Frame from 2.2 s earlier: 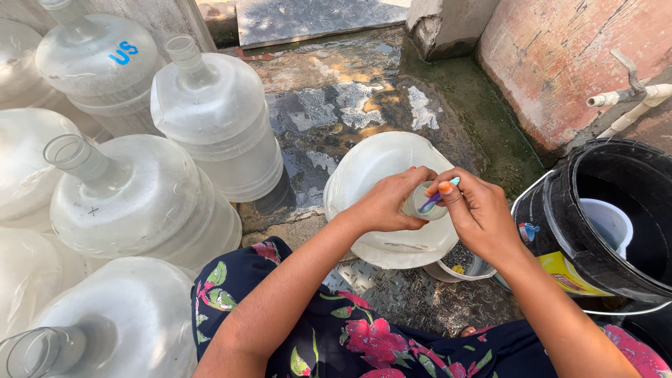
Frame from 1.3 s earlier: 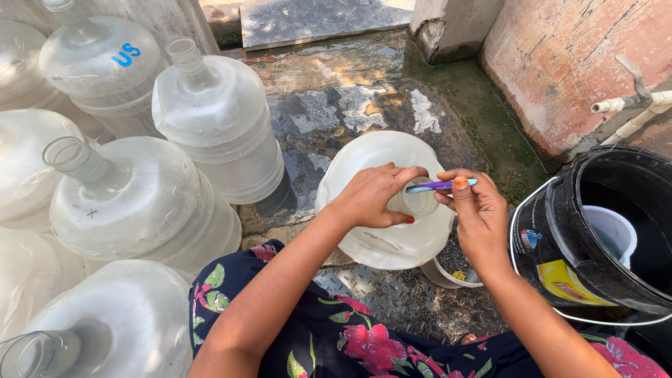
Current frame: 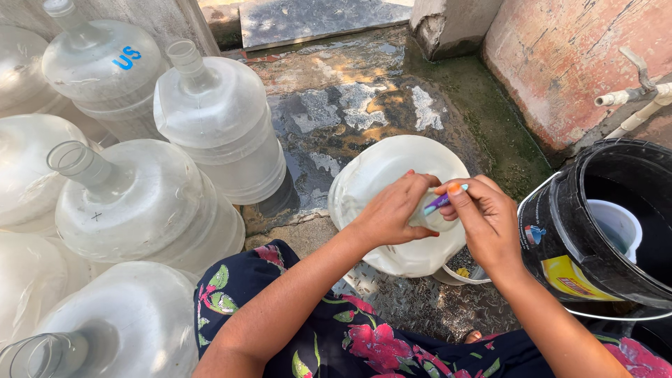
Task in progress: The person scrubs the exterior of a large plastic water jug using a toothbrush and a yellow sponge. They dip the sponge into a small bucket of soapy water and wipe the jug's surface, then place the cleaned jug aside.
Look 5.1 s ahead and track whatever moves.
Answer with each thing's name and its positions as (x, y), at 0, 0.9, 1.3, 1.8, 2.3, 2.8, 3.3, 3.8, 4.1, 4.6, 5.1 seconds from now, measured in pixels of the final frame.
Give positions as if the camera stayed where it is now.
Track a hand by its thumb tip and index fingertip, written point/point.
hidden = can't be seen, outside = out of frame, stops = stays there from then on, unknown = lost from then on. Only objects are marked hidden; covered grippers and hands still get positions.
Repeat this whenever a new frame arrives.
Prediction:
large translucent plastic water jug: (399, 205) (397, 210) (405, 216) (406, 195) (398, 213) (401, 209) (402, 204) (401, 201) (399, 199) (405, 200) (414, 208)
purple and teal toothbrush: (443, 200) (436, 213) (439, 226) (441, 185) (424, 219) (425, 210) (446, 206) (444, 207) (456, 209) (445, 221) (479, 246)
left hand: (431, 234)/(434, 185) (410, 244)/(441, 198) (414, 248)/(446, 213) (435, 215)/(429, 170) (395, 246)/(430, 211) (405, 240)/(440, 200) (406, 231)/(435, 191) (404, 228)/(434, 190) (402, 227)/(434, 195) (406, 231)/(439, 199) (413, 235)/(453, 218)
right hand: (454, 189)/(440, 192) (442, 200)/(434, 211) (435, 220)/(438, 218) (477, 172)/(455, 174) (437, 210)/(429, 216) (434, 194)/(426, 200) (476, 197)/(464, 199) (472, 201)/(463, 206) (496, 203)/(482, 209) (486, 231)/(476, 233) (536, 260)/(519, 258)

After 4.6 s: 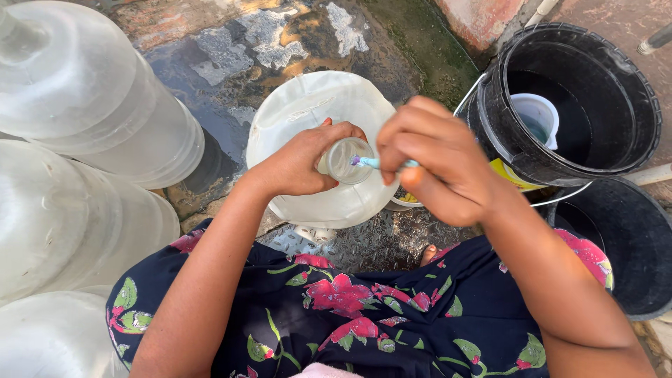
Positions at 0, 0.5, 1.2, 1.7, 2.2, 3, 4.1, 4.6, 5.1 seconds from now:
large translucent plastic water jug: (326, 150) (338, 156) (314, 97) (323, 86) (305, 106) (298, 112) (303, 82) (298, 86) (294, 102)
purple and teal toothbrush: (380, 163) (418, 182) (388, 173) (388, 173) (388, 173) (388, 173) hidden hidden hidden
white plastic mug: (533, 121) (533, 121) (533, 121) (543, 94) (604, 127) (448, 214) stops
yellow sponge: (410, 198) (410, 198) (410, 198) (410, 198) (410, 198) (410, 198) (395, 181) (406, 170) (421, 157)
small round grey container: (406, 197) (406, 197) (406, 197) (406, 197) (406, 197) (406, 197) (406, 197) (379, 67) (299, 133)
left hand: (334, 184)/(362, 141) (343, 188)/(382, 160) (302, 124)/(331, 86) (309, 116)/(342, 81) (300, 122)/(324, 82) (304, 122)/(319, 70) (301, 121)/(327, 81) (295, 112)/(318, 69) (299, 116)/(322, 69)
right hand: (397, 177)/(394, 178) (457, 203)/(445, 197) (549, 97)/(525, 84) (535, 135)/(537, 123) (571, 195)/(586, 181) (428, 239)/(433, 235) (394, 176)/(389, 172) (383, 159)/(380, 152) (436, 157)/(433, 147)

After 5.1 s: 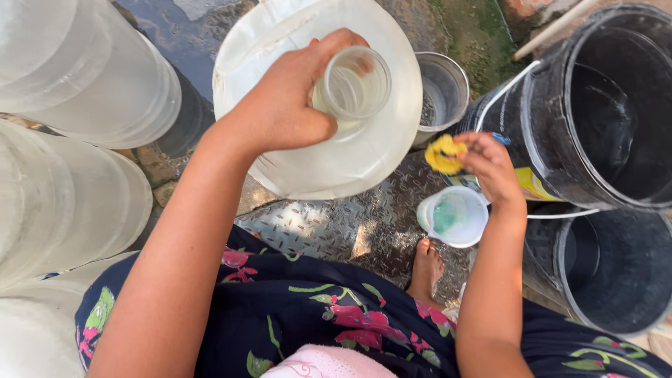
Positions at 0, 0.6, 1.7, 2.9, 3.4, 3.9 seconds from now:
large translucent plastic water jug: (318, 97) (319, 124) (268, 140) (272, 136) (257, 127) (265, 138)
yellow sponge: (445, 154) (443, 220) (366, 103) (364, 113) (296, 183) (299, 146)
left hand: (322, 116)/(364, 57) (323, 141)/(369, 87) (352, 117)/(346, 88) (342, 105)/(332, 96) (304, 92)/(257, 81) (262, 56)/(239, 67)
right hand: (463, 157)/(460, 144) (446, 205)/(443, 206) (404, 87)/(417, 47) (382, 100)/(384, 83) (272, 234)/(274, 189) (259, 236)/(270, 151)

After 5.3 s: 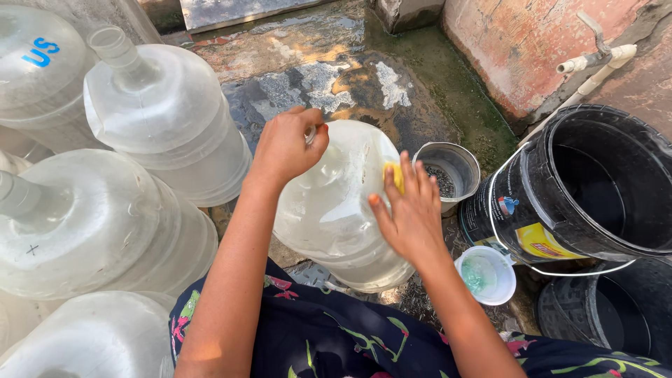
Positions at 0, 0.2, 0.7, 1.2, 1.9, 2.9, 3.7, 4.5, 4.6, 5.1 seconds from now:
large translucent plastic water jug: (344, 205) (344, 204) (347, 195) (359, 201) (347, 175) (350, 175) (352, 180) (341, 179) (339, 182) (347, 183)
yellow sponge: (394, 175) (373, 125) (385, 180) (363, 112) (379, 183) (369, 192) (335, 234) (389, 153) (378, 137) (385, 193)
left hand: (322, 129)/(317, 129) (317, 131)/(314, 129) (313, 115)/(309, 117) (358, 116)/(348, 121) (298, 102)/(293, 106) (315, 112)/(304, 106) (320, 114)/(314, 113) (301, 133)/(287, 122) stops
right hand: (373, 196)/(386, 168) (375, 144)/(372, 122) (385, 216)/(376, 193) (366, 111)/(361, 108) (343, 239)/(375, 184) (341, 251)/(363, 204) (317, 275)/(315, 235) (384, 196)/(388, 161) (403, 148)/(380, 137) (368, 239)/(382, 194)

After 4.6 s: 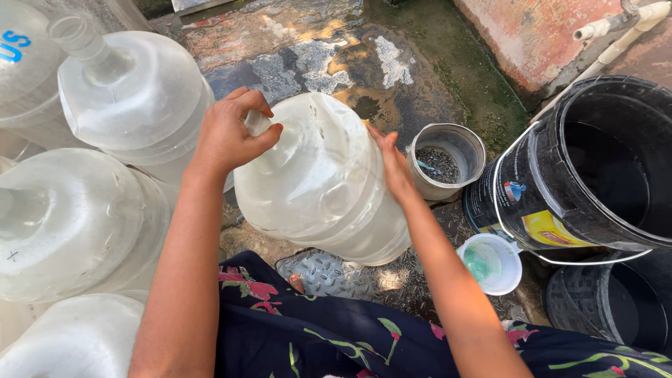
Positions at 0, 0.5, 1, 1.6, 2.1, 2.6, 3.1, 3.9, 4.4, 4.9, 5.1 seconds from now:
large translucent plastic water jug: (321, 176) (331, 176) (329, 181) (328, 174) (325, 179) (324, 181) (327, 178) (332, 167) (332, 166) (329, 162) (329, 160)
yellow sponge: (366, 124) (372, 187) (357, 204) (373, 197) (408, 185) (401, 182) (420, 217) (389, 181) (399, 183) (409, 186) (366, 182)
left hand: (277, 129)/(263, 118) (275, 128)/(264, 117) (277, 131)/(270, 122) (263, 121)/(252, 116) (263, 125)/(253, 119) (256, 132)/(248, 126) (260, 122)/(254, 118) (252, 120)/(246, 116) (247, 120)/(243, 116) stops
right hand: (392, 135)/(370, 123) (353, 237)/(370, 187) (346, 257)/(373, 201) (367, 241)/(373, 198) (427, 182)/(409, 180) (414, 186)/(404, 178) (452, 214)/(408, 215) (375, 222)/(391, 181) (453, 217)/(409, 212) (401, 202)/(405, 177) (361, 217)/(368, 185)

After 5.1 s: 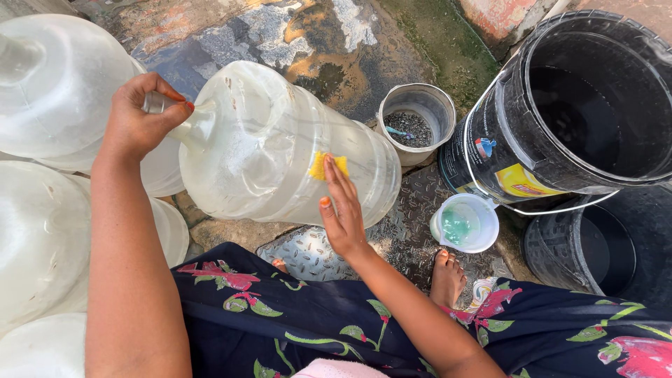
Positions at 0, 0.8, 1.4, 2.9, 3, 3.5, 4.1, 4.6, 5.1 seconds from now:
large translucent plastic water jug: (287, 147) (286, 150) (286, 149) (286, 147) (286, 148) (283, 153) (279, 152) (264, 164) (270, 157)
yellow sponge: (328, 166) (400, 174) (394, 186) (325, 178) (361, 173) (306, 171) (278, 200) (284, 172) (285, 120)
right hand: (326, 204)/(332, 169) (394, 171)/(405, 165) (376, 198)/(398, 181) (321, 221)/(335, 179) (340, 200)/(359, 167) (297, 228)/(303, 170) (252, 272)/(268, 206) (265, 253)/(281, 174) (279, 175)/(290, 108)

